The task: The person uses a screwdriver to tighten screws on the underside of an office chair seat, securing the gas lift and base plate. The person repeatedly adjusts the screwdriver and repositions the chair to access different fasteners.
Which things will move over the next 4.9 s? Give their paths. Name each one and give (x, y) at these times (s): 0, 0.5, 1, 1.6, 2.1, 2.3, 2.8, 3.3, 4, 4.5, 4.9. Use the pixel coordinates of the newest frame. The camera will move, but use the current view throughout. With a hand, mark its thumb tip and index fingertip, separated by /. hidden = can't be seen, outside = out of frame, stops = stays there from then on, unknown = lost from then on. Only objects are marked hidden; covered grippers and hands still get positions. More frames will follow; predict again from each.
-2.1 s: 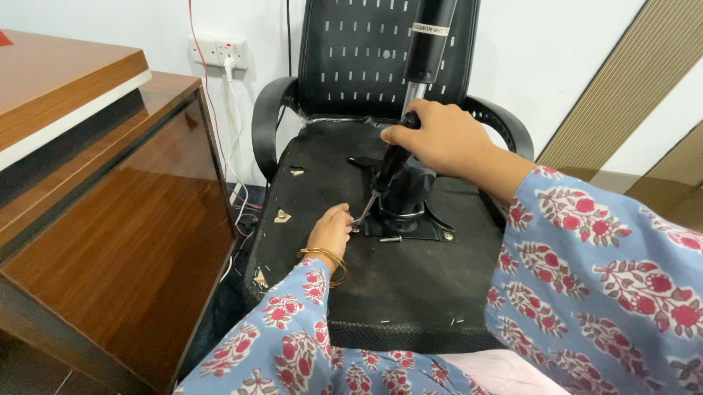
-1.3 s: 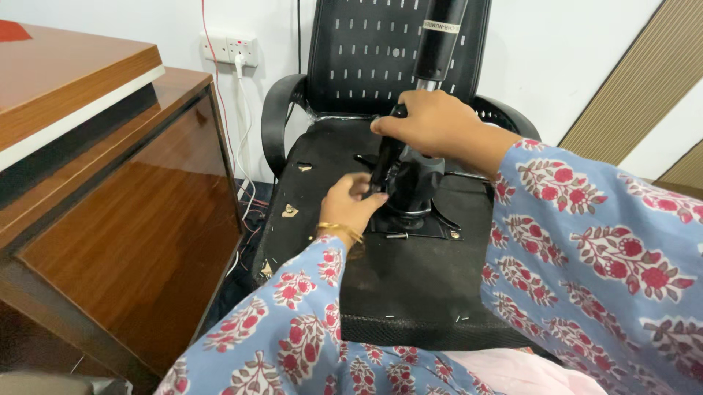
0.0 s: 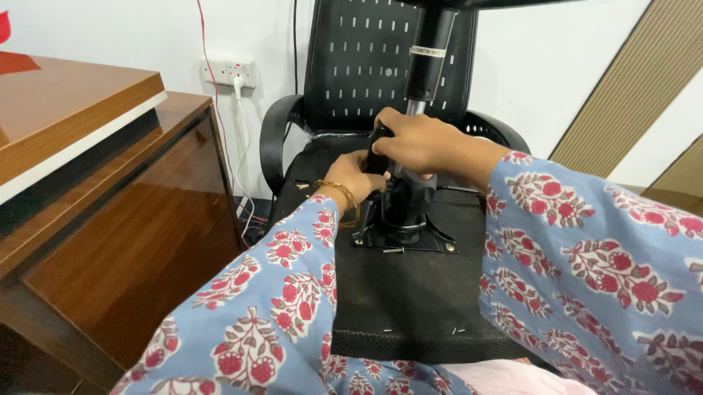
black-handled screwdriver: (376, 168) (385, 164) (376, 166) (388, 166) (382, 167) (380, 168) (387, 169) (385, 165) (386, 172) (389, 172) (396, 162)
left hand: (387, 181)/(385, 165) (390, 182)/(382, 160) (392, 184)/(372, 163) (394, 183)/(377, 157) (396, 187)/(380, 160) (389, 193)/(374, 168) (392, 188)/(376, 166) (398, 186)/(381, 162) (393, 190)/(377, 159) (377, 187)/(375, 163) (304, 195)/(301, 182)
right hand: (387, 149)/(391, 136) (381, 158)/(379, 113) (372, 142)/(400, 128) (385, 137)/(414, 130) (375, 138)/(401, 135) (361, 140)/(373, 119) (378, 138)/(403, 130) (376, 139)/(401, 138) (383, 144)/(411, 142) (384, 144)/(412, 132) (401, 115)/(423, 126)

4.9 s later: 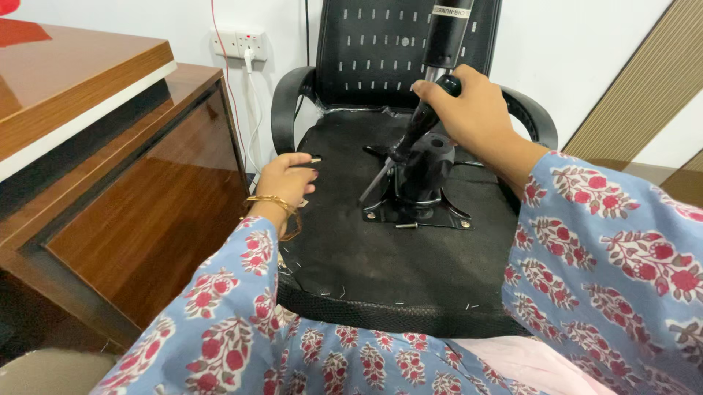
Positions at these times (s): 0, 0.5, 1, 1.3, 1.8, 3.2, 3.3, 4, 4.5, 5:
black-handled screwdriver: (409, 138) (331, 173) (314, 181) (325, 185) (324, 198) (322, 211) stops
left hand: (313, 174)/(310, 160) (281, 222)/(284, 212) (282, 230)/(287, 215) (286, 252)/(288, 234) (292, 250)/(287, 227) (301, 240)/(300, 238) stops
right hand: (416, 87)/(439, 100) (334, 110)/(365, 125) (305, 131)/(338, 128) (324, 154)/(342, 120) (338, 162)/(375, 154) (322, 210)/(334, 164) (320, 228)/(308, 172) (342, 204)/(364, 177) (343, 196)/(366, 178) (326, 213)/(343, 157)

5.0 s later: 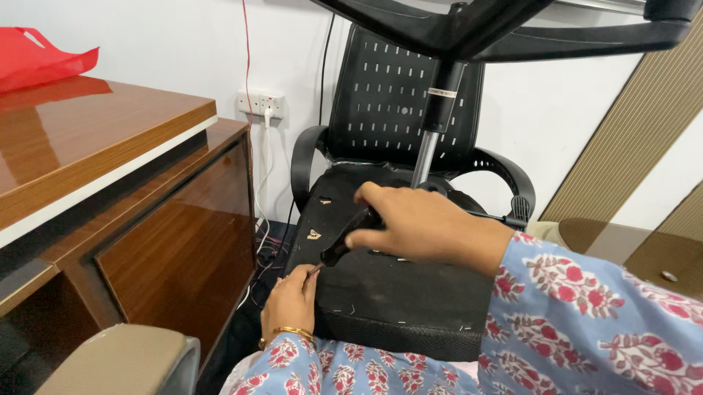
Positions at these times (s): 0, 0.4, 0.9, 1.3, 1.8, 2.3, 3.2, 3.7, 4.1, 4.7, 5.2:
right hand: (346, 242)/(359, 200) (350, 248)/(370, 209) (348, 251)/(360, 194) (360, 243)/(393, 228) (346, 250)/(370, 229) (342, 256)/(351, 205) (341, 255)/(341, 199) (340, 245)/(343, 192) (345, 229)/(369, 208) (347, 243)/(346, 198) (350, 249)/(344, 209)

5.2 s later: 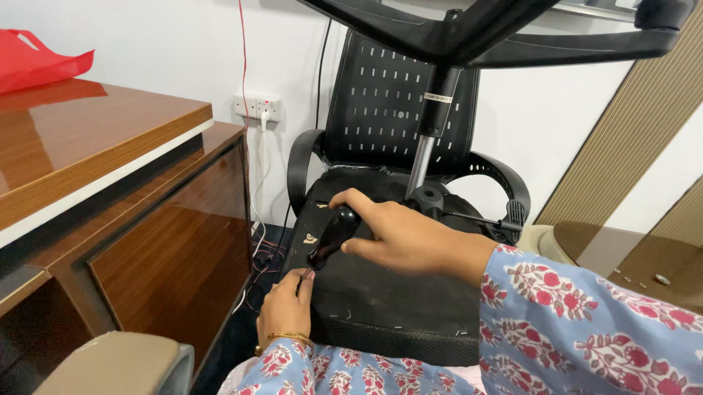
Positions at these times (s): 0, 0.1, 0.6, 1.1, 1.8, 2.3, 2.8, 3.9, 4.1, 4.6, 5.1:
right hand: (348, 252)/(342, 212) (338, 248)/(350, 214) (338, 234)/(365, 214) (346, 234)/(379, 225) (338, 240)/(326, 196) (343, 233)/(331, 201) (344, 248)/(336, 219) (341, 227)/(382, 227) (330, 232)/(353, 222) (343, 250)/(351, 224) (342, 247)/(345, 219)

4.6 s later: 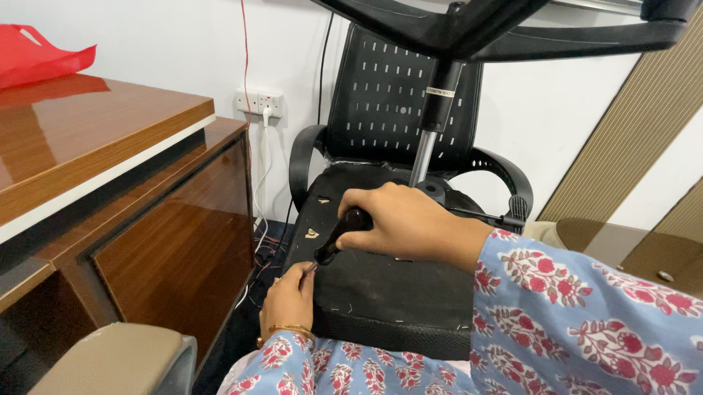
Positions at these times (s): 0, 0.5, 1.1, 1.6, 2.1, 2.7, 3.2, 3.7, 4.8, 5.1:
black-handled screwdriver: (334, 242) (329, 241) (331, 246) (333, 246) (329, 248) (333, 243) (332, 244) (329, 245) (360, 232) (433, 207)
left hand: (309, 271)/(309, 269) (309, 268)/(308, 268) (310, 270)/(310, 269) (310, 269)/(310, 271) (309, 271)/(309, 272) (309, 271)/(309, 270) (306, 275)/(306, 273) (306, 273)/(307, 268) (319, 270)/(312, 271) (384, 262)/(374, 259)
right hand: (345, 247)/(354, 222) (344, 244)/(347, 217) (333, 230)/(374, 219) (340, 230)/(351, 195) (332, 231)/(373, 219) (335, 246)/(345, 209) (332, 252)/(339, 203) (341, 264)/(332, 216) (370, 211)/(397, 220) (443, 170)/(456, 178)

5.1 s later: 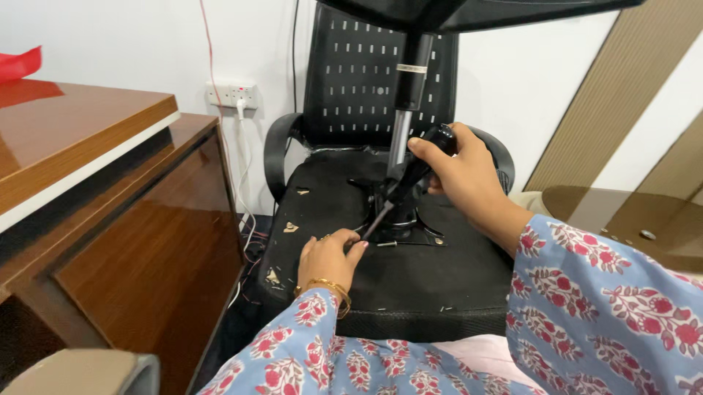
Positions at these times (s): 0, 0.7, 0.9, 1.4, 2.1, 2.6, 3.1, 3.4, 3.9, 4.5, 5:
black-handled screwdriver: (406, 182) (483, 189) (478, 193) (467, 192) (454, 192) (457, 188) (455, 178) (458, 172) (458, 155) (454, 155) (463, 164)
left hand: (363, 242)/(354, 240) (433, 247)/(424, 229) (449, 248)/(434, 222) (447, 248)/(436, 227) (444, 247)/(434, 230) (440, 247)/(432, 229) (467, 189)/(452, 176) (468, 187)/(455, 171) (456, 165)/(451, 149) (461, 171)/(452, 154) (464, 191)/(451, 175)
right hand: (413, 143)/(428, 150) (489, 155)/(504, 159) (484, 162)/(500, 163) (472, 157)/(488, 157) (454, 163)/(460, 153) (457, 157)/(472, 149) (447, 158)/(467, 150) (465, 160)/(464, 128) (459, 162)/(460, 145) (451, 160)/(462, 143) (451, 165)/(471, 149)

